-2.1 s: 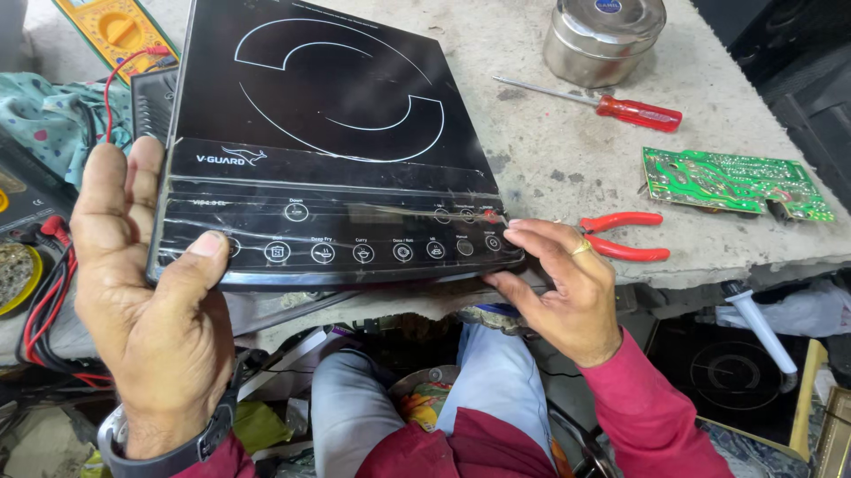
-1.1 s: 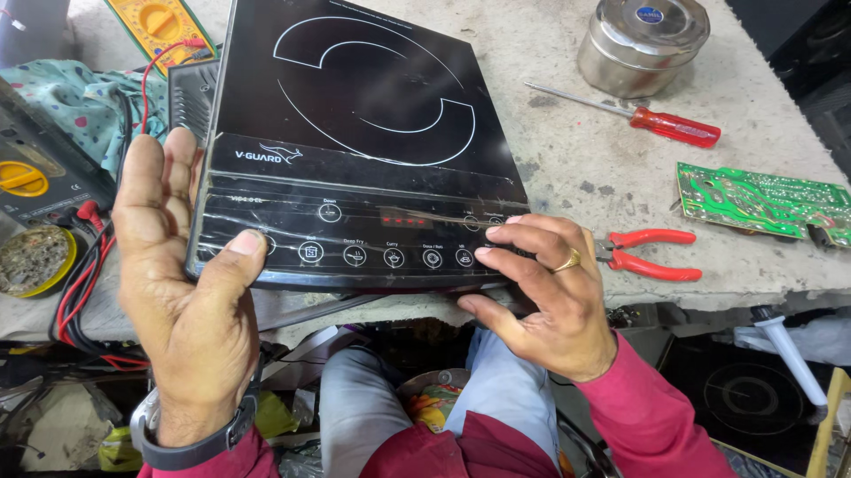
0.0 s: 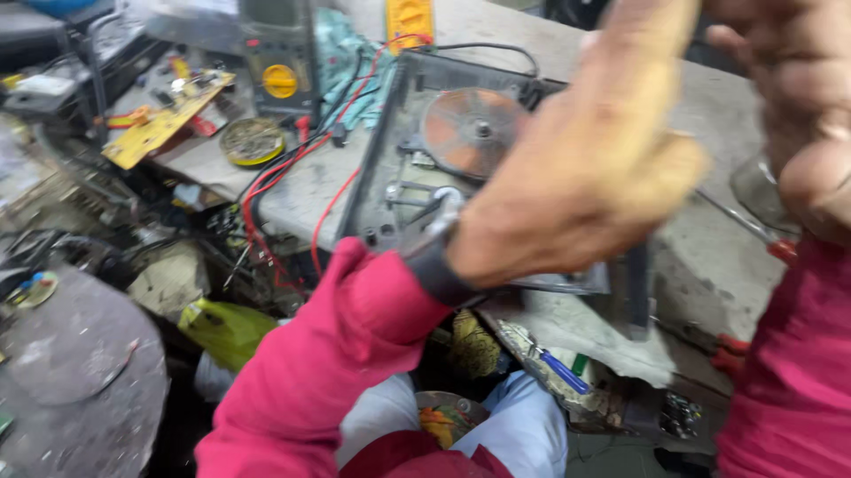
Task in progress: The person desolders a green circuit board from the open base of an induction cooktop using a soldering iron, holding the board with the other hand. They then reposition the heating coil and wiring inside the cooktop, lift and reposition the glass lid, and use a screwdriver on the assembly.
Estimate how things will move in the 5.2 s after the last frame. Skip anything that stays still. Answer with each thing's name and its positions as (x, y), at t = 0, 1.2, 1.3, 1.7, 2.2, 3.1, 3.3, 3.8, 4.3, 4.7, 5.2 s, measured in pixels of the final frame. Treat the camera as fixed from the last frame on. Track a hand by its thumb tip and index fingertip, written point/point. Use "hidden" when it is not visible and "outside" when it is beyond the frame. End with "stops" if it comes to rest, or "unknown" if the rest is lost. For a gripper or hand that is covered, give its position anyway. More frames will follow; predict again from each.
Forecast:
black glass cooktop lid: (636, 272) (784, 104) (770, 102) (748, 111) (722, 137) (738, 80) (734, 83) (727, 92) (735, 75) (729, 97) (734, 87)
round yellow flux tin: (253, 141) (253, 141) (253, 141) (253, 141) (253, 141) (493, 72) (495, 91) (510, 97) (512, 103) stops
left hand: (675, 140)/outside (777, 63)/outside (804, 50)/outside (791, 61)/outside (330, 55)/(313, 44) (508, 81)/outside (511, 97)/(499, 21) (520, 107)/(509, 7) (522, 112)/(510, 7) stops
right hand: (701, 101)/outside (674, 198)/outside (657, 203)/(681, 38) (640, 184)/(677, 47) (679, 117)/(655, 24) (815, 87)/outside (819, 105)/outside (836, 107)/(753, 13) (812, 92)/outside (823, 108)/(728, 7) (823, 97)/(726, 0)

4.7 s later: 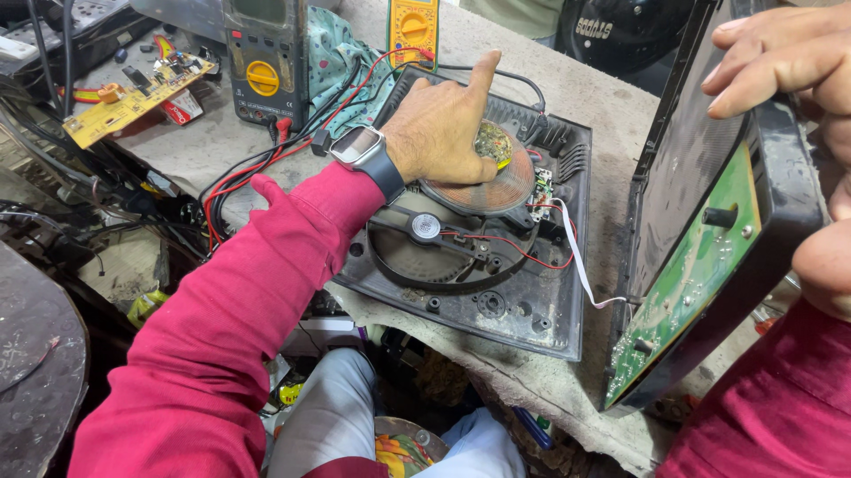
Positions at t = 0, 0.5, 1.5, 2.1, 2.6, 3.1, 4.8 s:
round yellow flux tin: (487, 146) (488, 146) (488, 143) (487, 145) (488, 147) (487, 145) (176, 145)
left hand: (484, 164)/(481, 46) (483, 166)/(484, 48) (485, 163)/(478, 47) (487, 166)/(482, 46) (487, 169)/(484, 49) (485, 169)/(483, 50) (164, 194)/(135, 179)

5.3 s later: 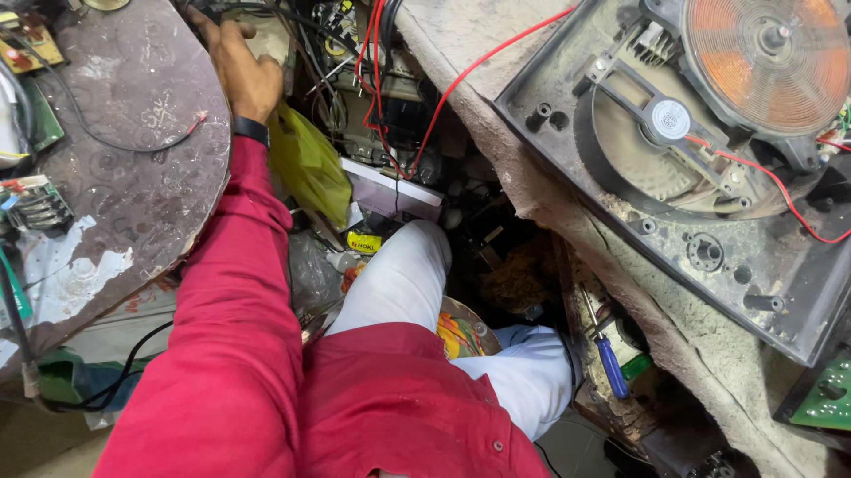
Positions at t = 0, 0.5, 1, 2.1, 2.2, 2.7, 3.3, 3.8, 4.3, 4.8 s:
black glass cooktop lid: hidden hidden outside outside (836, 192) outside (733, 112) (716, 108) (704, 104) (687, 116)

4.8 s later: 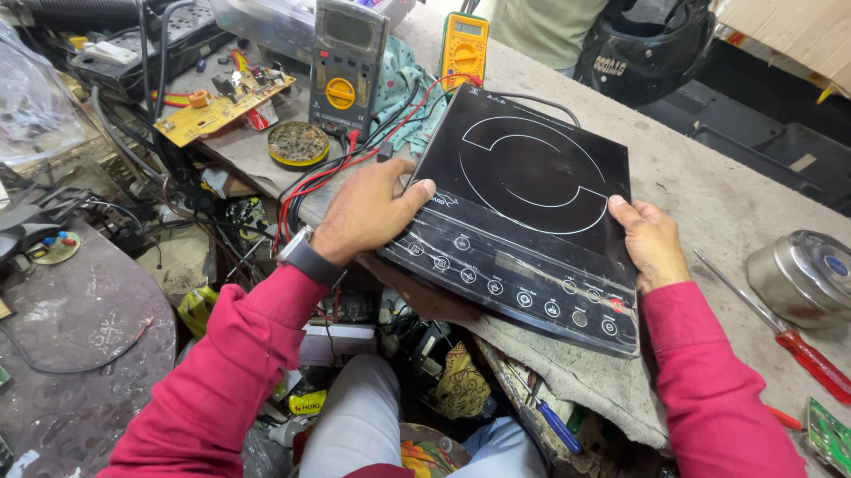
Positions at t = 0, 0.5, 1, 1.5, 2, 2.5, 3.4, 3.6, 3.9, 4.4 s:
black glass cooktop lid: (523, 215) (554, 214) (546, 208) (531, 200) (528, 201) (534, 198) (535, 198) (533, 201) stops
left hand: (425, 190)/(404, 167) (474, 188)/(443, 167) (549, 132)/(521, 91) (509, 93)/(505, 72) (500, 99)/(494, 80) (505, 98)/(499, 78) (502, 95)/(495, 72) stops
right hand: (612, 196)/(607, 199) (649, 195)/(654, 186) (641, 187)/(655, 187) (636, 194)/(644, 186) (643, 224)/(643, 206) (648, 250)/(633, 243) (637, 242)/(633, 242) (633, 221)/(649, 208) (615, 213)/(644, 199) (617, 209)/(645, 198)

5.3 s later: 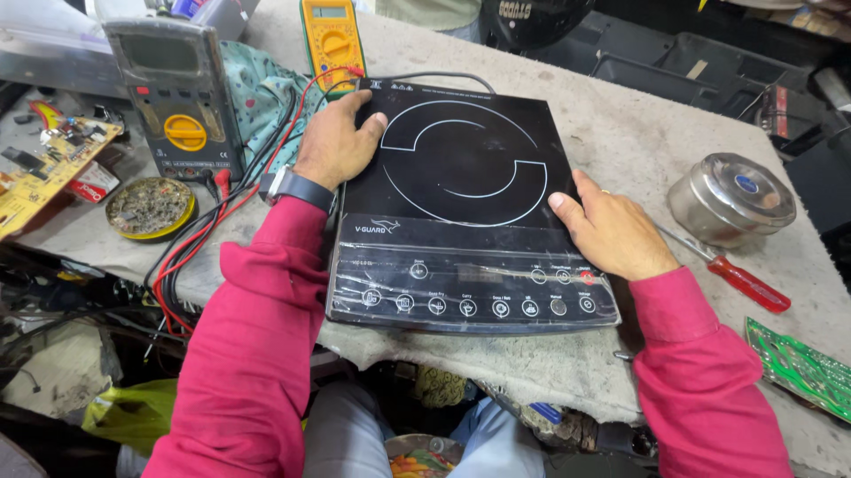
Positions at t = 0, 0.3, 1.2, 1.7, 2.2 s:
black glass cooktop lid: (465, 206) (472, 204) (741, 172) (810, 205) (829, 230)
right hand: (558, 198)/(576, 172) (558, 192)/(577, 163) (725, 108)/(659, 109) outside/(827, 93) outside

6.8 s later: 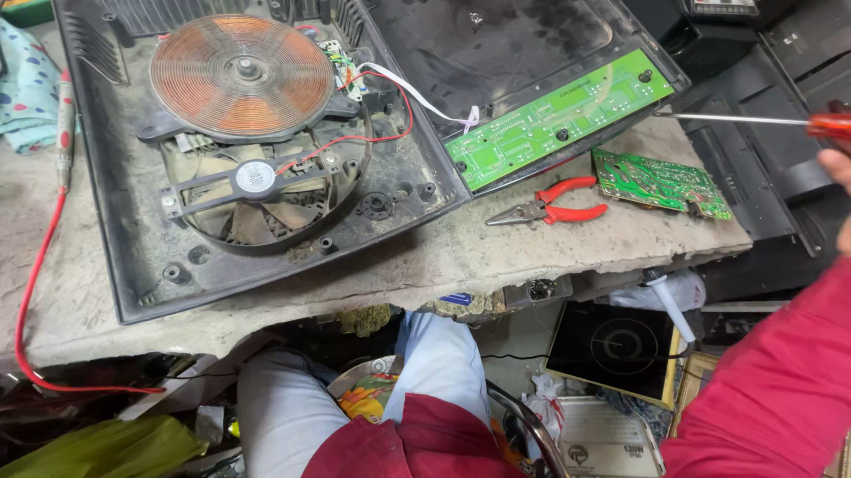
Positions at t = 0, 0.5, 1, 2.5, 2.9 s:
red-handled screwdriver: (811, 125) (686, 194) outside outside outside
round copper heating coil: (243, 70) (243, 70) (243, 70) outside outside
left hand: (59, 206)/(59, 198) (137, 202)/(128, 176) (117, 122)/(110, 105) (168, 54)/(184, 32) (174, 87)/(136, 73)
right hand: (835, 116)/(812, 109) (688, 188)/(688, 171) (534, 25)/(527, 40) outside outside

